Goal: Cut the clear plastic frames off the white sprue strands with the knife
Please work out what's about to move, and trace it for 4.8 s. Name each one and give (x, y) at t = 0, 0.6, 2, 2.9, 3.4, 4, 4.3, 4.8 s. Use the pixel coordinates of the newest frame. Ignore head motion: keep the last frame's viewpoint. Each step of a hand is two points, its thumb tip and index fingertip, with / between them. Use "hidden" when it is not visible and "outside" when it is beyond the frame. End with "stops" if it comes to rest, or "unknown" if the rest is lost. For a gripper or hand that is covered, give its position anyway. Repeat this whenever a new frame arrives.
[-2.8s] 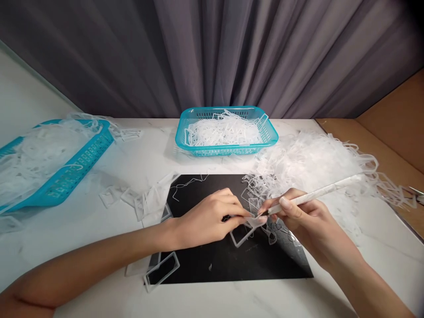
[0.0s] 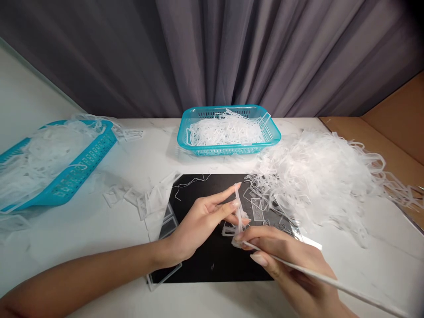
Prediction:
white-handled craft knife: (321, 278) (316, 205) (301, 200) (360, 277) (374, 271) (342, 195) (329, 191) (351, 192)
clear rectangular plastic frame: (238, 210) (231, 221) (241, 222) (249, 221) (256, 215) (237, 238) (212, 169) hidden
left hand: (239, 200)/(238, 182) (240, 200)/(251, 198) (243, 207)/(251, 209) (255, 220)/(260, 215) (261, 224)/(261, 245) (234, 258)/(254, 272) (215, 165)/(213, 169) (242, 192)/(258, 180)
right hand: (254, 259)/(240, 252) (274, 208)/(270, 222) (270, 199)/(265, 211) (274, 226)/(263, 223) (277, 223)/(267, 221) (286, 188)/(286, 206) (285, 187)/(287, 212) (295, 189)/(282, 206)

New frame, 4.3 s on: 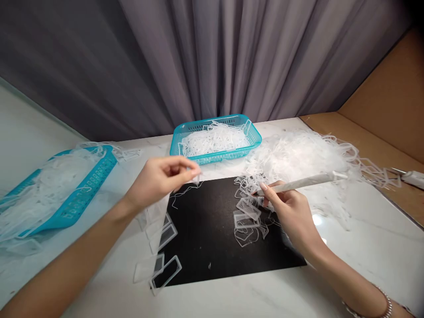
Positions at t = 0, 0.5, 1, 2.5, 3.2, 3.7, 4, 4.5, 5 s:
white-handled craft knife: (298, 184) (307, 182) (311, 179) (277, 195) (286, 197) (293, 195) (295, 196) (295, 194) (299, 202)
clear rectangular plastic frame: (248, 209) (248, 209) (248, 218) (240, 213) (242, 214) (245, 208) stops
clear rectangular plastic frame: (244, 221) (244, 221) (249, 225) (249, 221) (250, 218) (250, 213) stops
left hand: (199, 174)/(199, 178) (227, 195)/(241, 182) (243, 214)/(244, 219) (237, 214)/(244, 211) (238, 211)/(229, 209) (239, 209)/(234, 209) (242, 208)/(245, 217) (239, 209)/(247, 220) (244, 211)/(249, 224)
right hand: (263, 185)/(268, 208) (266, 186)/(259, 202) (273, 178)/(266, 191) (249, 197)/(246, 212) (249, 198)/(239, 211) (252, 196)/(244, 213) (253, 196)/(248, 215) (254, 195)/(250, 213) (251, 200)/(248, 216)

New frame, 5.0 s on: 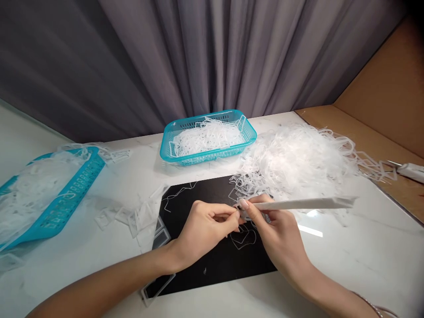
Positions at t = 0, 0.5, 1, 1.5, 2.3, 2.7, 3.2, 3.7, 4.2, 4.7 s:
white-handled craft knife: (296, 204) (292, 217) (306, 187) (305, 171) (302, 171) (303, 181) (273, 191) (289, 185) (279, 190) (278, 191)
clear rectangular plastic frame: (242, 213) (238, 210) (235, 205) (225, 212) (222, 214) (223, 222) (219, 221) (220, 217) (224, 231) (222, 239)
clear rectangular plastic frame: (246, 213) (244, 211) (243, 208) (232, 217) (236, 216) (238, 219) (239, 231) (247, 213) (238, 218) (229, 246)
left hand: (238, 214)/(245, 228) (235, 213)/(241, 224) (227, 210)/(232, 216) (213, 219)/(217, 228) (227, 203)/(227, 220) (229, 207)/(233, 220) (225, 202)/(231, 213) (225, 205)/(230, 217) (233, 218)/(234, 235) (234, 223)/(213, 248)
right hand: (245, 202)/(243, 219) (243, 207)/(240, 214) (258, 190)/(256, 200) (265, 180)/(261, 196) (269, 176)/(263, 190) (256, 193)/(254, 204) (244, 204)/(233, 214) (254, 197)/(257, 217) (247, 202)/(242, 217) (243, 205)/(232, 215)

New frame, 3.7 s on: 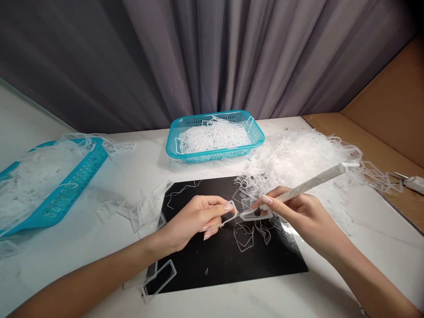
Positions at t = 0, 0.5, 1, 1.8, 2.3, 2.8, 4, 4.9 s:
white-handled craft knife: (301, 188) (291, 193) (290, 194) (304, 264) (295, 274) (277, 287) (273, 285) (299, 269)
clear rectangular plastic frame: (227, 216) (230, 231) (230, 239) (233, 222) (234, 221) (232, 224) (232, 220) (225, 189)
clear rectangular plastic frame: (256, 214) (247, 218) (238, 247) (233, 232) (231, 235) hidden hidden (234, 196)
left hand: (233, 204)/(236, 217) (240, 218)/(240, 236) (242, 223)/(219, 247) (240, 214)/(241, 219) (238, 215)/(235, 223) (235, 209)/(246, 228) (234, 212)/(238, 227) (204, 179)/(218, 189)
right hand: (264, 199)/(265, 219) (257, 203)/(251, 218) (253, 205)/(239, 215) (247, 218)/(240, 222) (247, 224)/(240, 225) (240, 230)/(239, 234) (241, 233)/(238, 244) (258, 212)/(254, 214)

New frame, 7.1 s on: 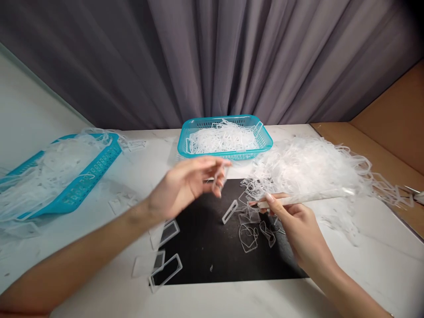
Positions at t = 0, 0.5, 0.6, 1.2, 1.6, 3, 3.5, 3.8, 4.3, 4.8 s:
white-handled craft knife: (303, 198) (280, 204) (279, 205) (286, 190) (274, 185) (266, 182) (269, 183) (276, 194) (275, 181) (282, 177)
clear rectangular plastic frame: (230, 211) (230, 211) (230, 211) (236, 222) (231, 227) (226, 213) (226, 217) (229, 215) (230, 201) (230, 196)
left hand: (217, 161)/(233, 163) (209, 137)/(207, 139) (213, 147)/(218, 150) (240, 221)/(243, 212) (233, 219)/(231, 219) (233, 202)/(233, 198) (233, 201)/(232, 198) (236, 204)/(234, 202) (229, 200)/(227, 196) (224, 192)/(228, 196)
right hand: (265, 199)/(258, 209) (253, 215)/(257, 232) (253, 218)/(252, 232) (265, 209)/(269, 218) (249, 206)/(255, 208) (242, 190)/(241, 202) (241, 192)/(239, 208) (237, 199)/(239, 209) (244, 188)/(242, 205) (246, 186)/(247, 201)

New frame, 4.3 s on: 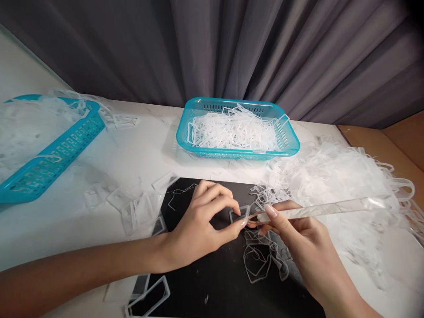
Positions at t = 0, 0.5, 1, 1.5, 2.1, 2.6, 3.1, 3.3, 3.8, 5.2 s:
white-handled craft knife: (317, 210) (326, 206) (311, 193) (338, 199) (331, 222) (334, 228) (307, 214) (304, 215) (320, 211) (344, 204)
clear rectangular plastic frame: (240, 216) (240, 211) (223, 171) (238, 202) (237, 214) (231, 209) (213, 181) (210, 177) (221, 198) (229, 216)
left hand: (241, 219)/(239, 215) (236, 208)/(240, 215) (218, 165)/(221, 167) (239, 198)/(238, 201) (237, 202)/(238, 209) (232, 192)/(235, 189) (210, 162)/(214, 157) (207, 158)/(212, 152) (219, 175)/(227, 168) (231, 189)/(239, 186)
right hand: (265, 209)/(259, 230) (268, 204)/(264, 223) (266, 205)/(272, 229) (275, 203)/(269, 211) (261, 217)/(256, 226) (260, 219)/(256, 226) (257, 222)/(255, 238) (256, 236)/(256, 254) (260, 219)/(261, 231) (274, 203)/(272, 212)

